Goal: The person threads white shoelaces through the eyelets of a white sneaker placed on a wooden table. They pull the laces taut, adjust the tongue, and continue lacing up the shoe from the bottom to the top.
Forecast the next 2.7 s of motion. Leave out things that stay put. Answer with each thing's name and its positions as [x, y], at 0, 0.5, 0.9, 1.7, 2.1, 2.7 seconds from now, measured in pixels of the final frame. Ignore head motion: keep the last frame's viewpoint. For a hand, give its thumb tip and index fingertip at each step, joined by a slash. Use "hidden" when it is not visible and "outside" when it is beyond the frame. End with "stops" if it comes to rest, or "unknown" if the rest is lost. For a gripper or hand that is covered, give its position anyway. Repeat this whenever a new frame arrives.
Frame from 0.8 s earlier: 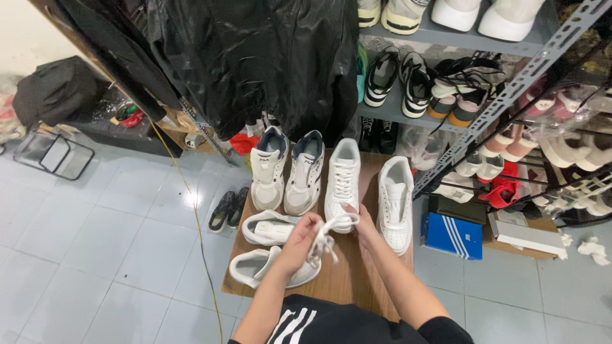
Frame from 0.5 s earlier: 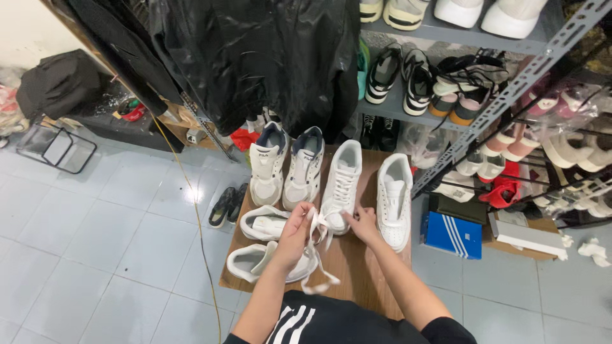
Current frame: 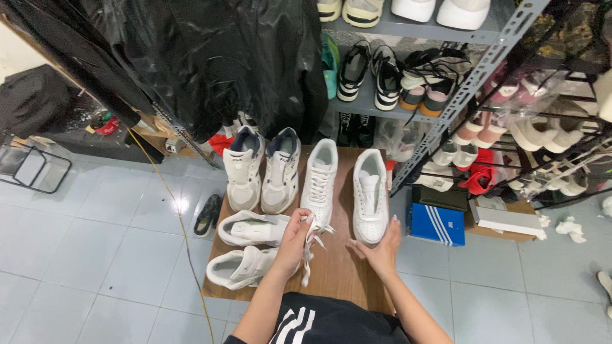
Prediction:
white shoelace: [312, 245] [349, 255] [345, 259] [369, 226] [369, 226] [376, 224]
white unlaced leather sneaker: [370, 196] [370, 203] [374, 207] stops
left hand: [311, 219]/[314, 218] [357, 232]/[351, 224] [380, 250]/[353, 219] [375, 227]/[375, 221] [363, 228]/[361, 222] [320, 217]/[298, 202]
right hand: [357, 241]/[393, 218] [366, 248]/[391, 222] [370, 188]/[373, 174] [384, 217]/[374, 208] [398, 221]/[393, 222] [432, 223]/[424, 225]

